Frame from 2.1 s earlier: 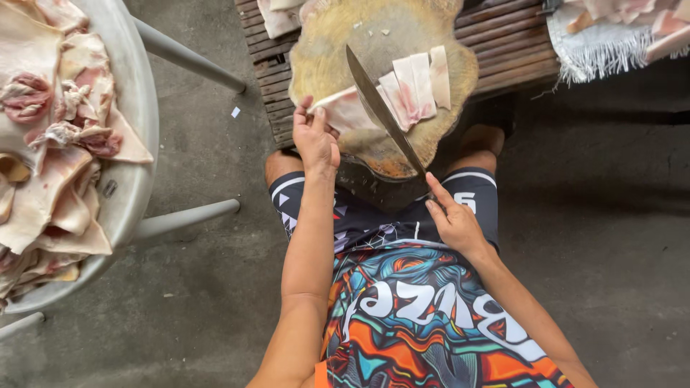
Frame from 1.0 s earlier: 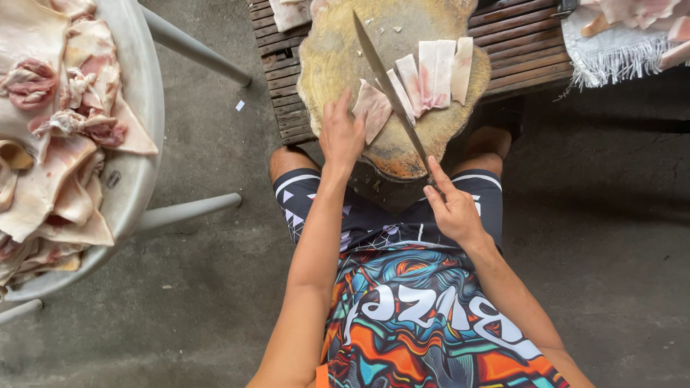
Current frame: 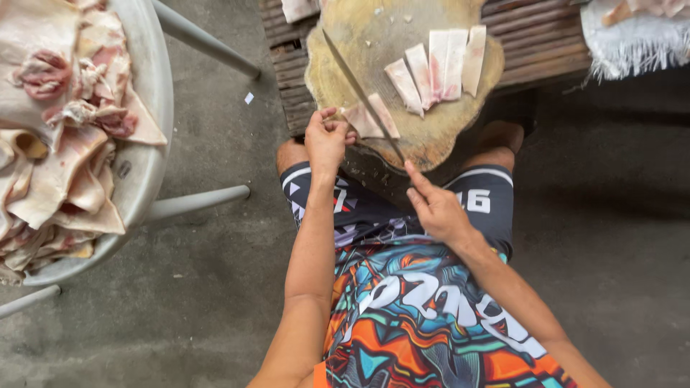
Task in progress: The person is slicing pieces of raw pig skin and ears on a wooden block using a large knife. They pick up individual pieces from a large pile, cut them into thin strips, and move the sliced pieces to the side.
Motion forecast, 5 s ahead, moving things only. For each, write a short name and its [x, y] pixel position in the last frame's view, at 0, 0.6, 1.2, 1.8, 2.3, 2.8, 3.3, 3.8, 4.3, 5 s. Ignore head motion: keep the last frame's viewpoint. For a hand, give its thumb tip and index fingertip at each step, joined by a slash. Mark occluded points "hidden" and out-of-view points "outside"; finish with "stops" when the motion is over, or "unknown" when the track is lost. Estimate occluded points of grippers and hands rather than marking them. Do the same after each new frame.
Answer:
large knife: [369, 106] [367, 106] [497, 74] [499, 69] [480, 76] outside outside outside [568, 7] [468, 83]
bunch of pig skin strips: [438, 68] [438, 68] [448, 61] [443, 47] [436, 31] hidden hidden hidden hidden hidden
long rectangular pig skin piece: hidden hidden hidden outside outside outside outside outside outside [392, 55]
left hand: [343, 122]/[335, 110] [345, 118]/[338, 108] [444, 71]/[383, 56] [415, 86]/[407, 68] [432, 83]/[422, 67] outside outside outside outside [364, 98]/[377, 75]
right hand: [408, 192]/[406, 159] [407, 190]/[404, 160] [474, 175]/[501, 144] [471, 176]/[499, 145] [489, 173]/[505, 140] outside outside [663, 82]/outside [537, 123]/[566, 91] [470, 163]/[481, 135]

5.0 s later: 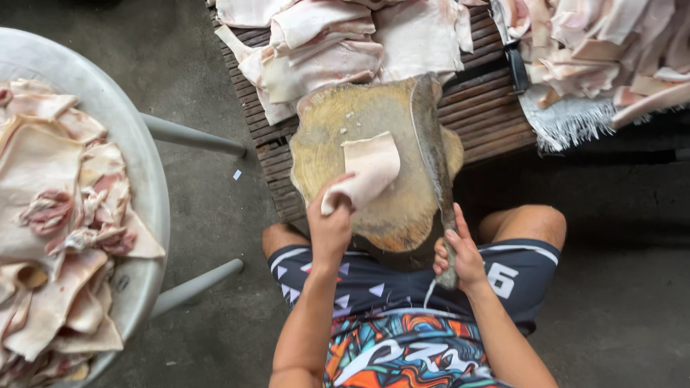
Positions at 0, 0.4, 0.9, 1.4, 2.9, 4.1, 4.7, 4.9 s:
large knife: [434, 162] [431, 164] [398, 161] [453, 167] [390, 181] [393, 181] [419, 184] [368, 187]
long rectangular pig skin piece: [364, 172] [380, 176] [365, 197] [363, 198] [360, 201] [373, 195] [364, 200] [359, 202]
left hand: [345, 196]/[354, 176] [327, 186]/[329, 166] [318, 207]/[316, 197] [309, 210]/[314, 202] [313, 213]/[316, 200] [336, 209]/[336, 195] [340, 197]/[342, 191] [336, 201]/[338, 196]
right hand: [448, 233]/[454, 205] [450, 230]/[449, 201] [435, 250]/[435, 221] [469, 282]/[489, 261] [424, 253]/[423, 224] [419, 282]/[424, 262] [438, 293]/[452, 269] [403, 269]/[402, 242]

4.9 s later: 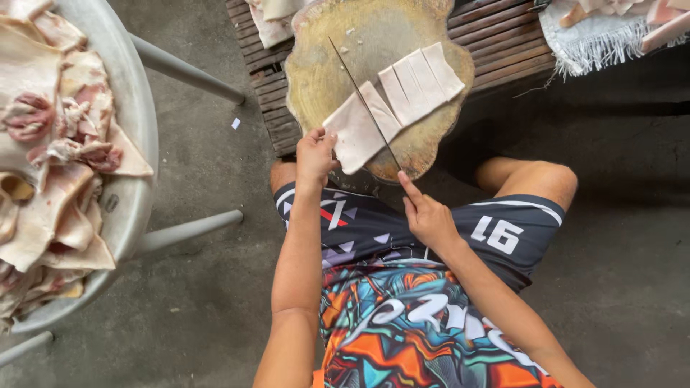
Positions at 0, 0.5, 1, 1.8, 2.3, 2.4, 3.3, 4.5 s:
large knife: [369, 110] [424, 89] [391, 85] [403, 82] [489, 60] [471, 64] [519, 23] outside
long rectangular pig skin piece: [359, 127] [367, 122] [365, 124] [383, 108] hidden hidden hidden hidden
bunch of pig skin strips: [420, 83] [420, 83] [420, 83] [420, 83] [433, 60] [420, 62] outside hidden
left hand: [335, 133]/[338, 129] [351, 122]/[349, 120] [349, 119]/[347, 114] [379, 97]/[357, 89] [437, 79]/[396, 39] [416, 82]/[384, 42] [453, 4]/[409, 1] outside
right hand: [404, 201]/[404, 170] [444, 210]/[458, 181] [430, 189]/[431, 152] [428, 188]/[438, 152] [467, 173]/[492, 140] [460, 173]/[480, 140] [521, 126]/[547, 87] outside

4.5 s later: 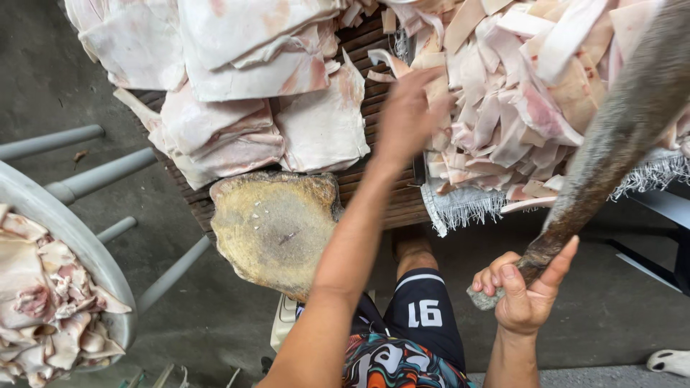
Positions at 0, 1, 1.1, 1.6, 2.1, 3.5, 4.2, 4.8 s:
large knife: [609, 145] [360, 201] [349, 206] [344, 207] [336, 222] [340, 230] [304, 248] [298, 259]
wide square pig skin piece: [323, 127] [283, 232] [288, 227] [304, 210] [295, 245] [285, 244] [294, 224] [288, 236]
left hand: [446, 106]/[435, 76] [297, 248]/[297, 234] [298, 254]/[300, 250] [291, 214]/[268, 191] [272, 256]/[279, 240] [287, 241]/[281, 225] [256, 215]/[254, 208] [252, 218]/[252, 217]
right hand: [506, 271]/[571, 238] [356, 284]/[373, 250] [357, 278]/[369, 248] [354, 260]/[365, 233] [348, 267]/[360, 239] [354, 286]/[360, 263] [335, 306]/[337, 280] [328, 318]/[333, 291]

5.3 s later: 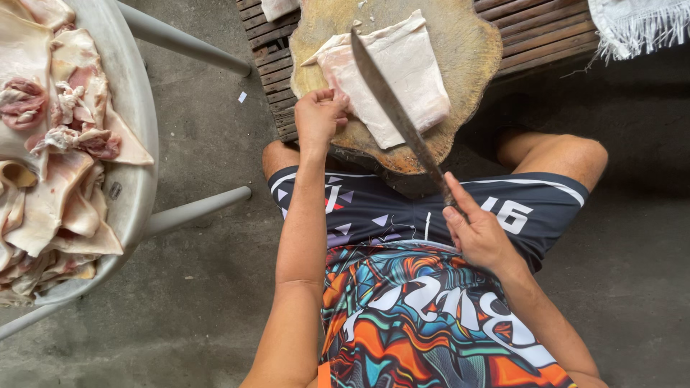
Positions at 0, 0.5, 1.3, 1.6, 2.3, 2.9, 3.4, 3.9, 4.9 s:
large knife: [399, 116] [396, 158] [368, 130] [386, 155] [379, 135] [361, 114] [394, 160] [381, 134] [461, 91]
wide square pig skin piece: [388, 80] [387, 84] [383, 86] [382, 88] [385, 89] [385, 95] [376, 85] [376, 85] [393, 77]
thin pink pig skin scrap: hidden hidden hidden hidden [332, 95] [331, 103] [303, 120] [350, 117] hidden
left hand: [342, 97]/[337, 93] [340, 98]/[339, 103] [332, 101]/[332, 105] [323, 102]/[325, 102] [319, 67]/[316, 65] [313, 69]/[313, 72] [279, 108]/[277, 107] [340, 105]/[340, 103] [402, 65]/[373, 24]
right hand: [445, 213]/[447, 176] [458, 253]/[453, 213] [415, 219]/[415, 178] [436, 249]/[436, 208] [429, 229]/[428, 189] [409, 185]/[404, 147] [462, 254]/[458, 213] [444, 226]/[438, 186] [473, 163]/[465, 144]

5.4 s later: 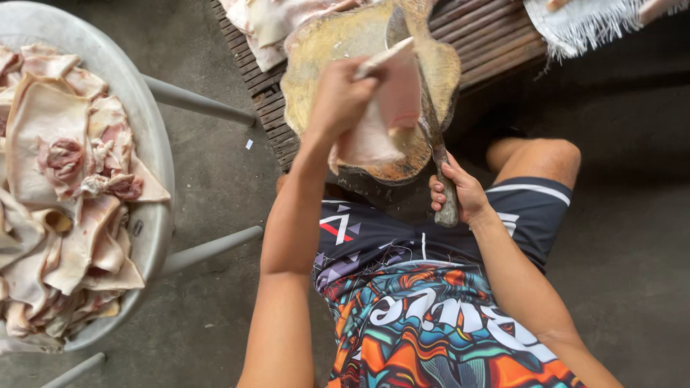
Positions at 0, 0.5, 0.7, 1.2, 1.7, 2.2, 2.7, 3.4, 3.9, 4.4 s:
large knife: [429, 113] [414, 98] [393, 90] [437, 85] [395, 94] [371, 91] [372, 101] [361, 105] [367, 118] [398, 100]
wide square pig skin piece: [379, 108] [361, 129] [362, 130] [360, 131] [354, 136] [361, 128] [363, 130] [358, 136] [357, 140] [328, 89]
left hand: [369, 85]/[380, 78] [333, 142]/[332, 133] [335, 148]/[333, 137] [330, 147]/[324, 132] [330, 143]/[322, 128] [338, 130]/[334, 117] [336, 134]/[331, 122] [334, 135]/[331, 125] [336, 140]/[331, 127] [310, 98]/[314, 86]
right hand: [445, 165]/[435, 146] [438, 178]/[445, 145] [429, 180]/[429, 148] [458, 178]/[468, 133] [438, 176]/[435, 145] [411, 168]/[407, 135] [421, 182]/[412, 152] [405, 181]/[399, 149] [411, 195]/[405, 165] [429, 171]/[430, 138]

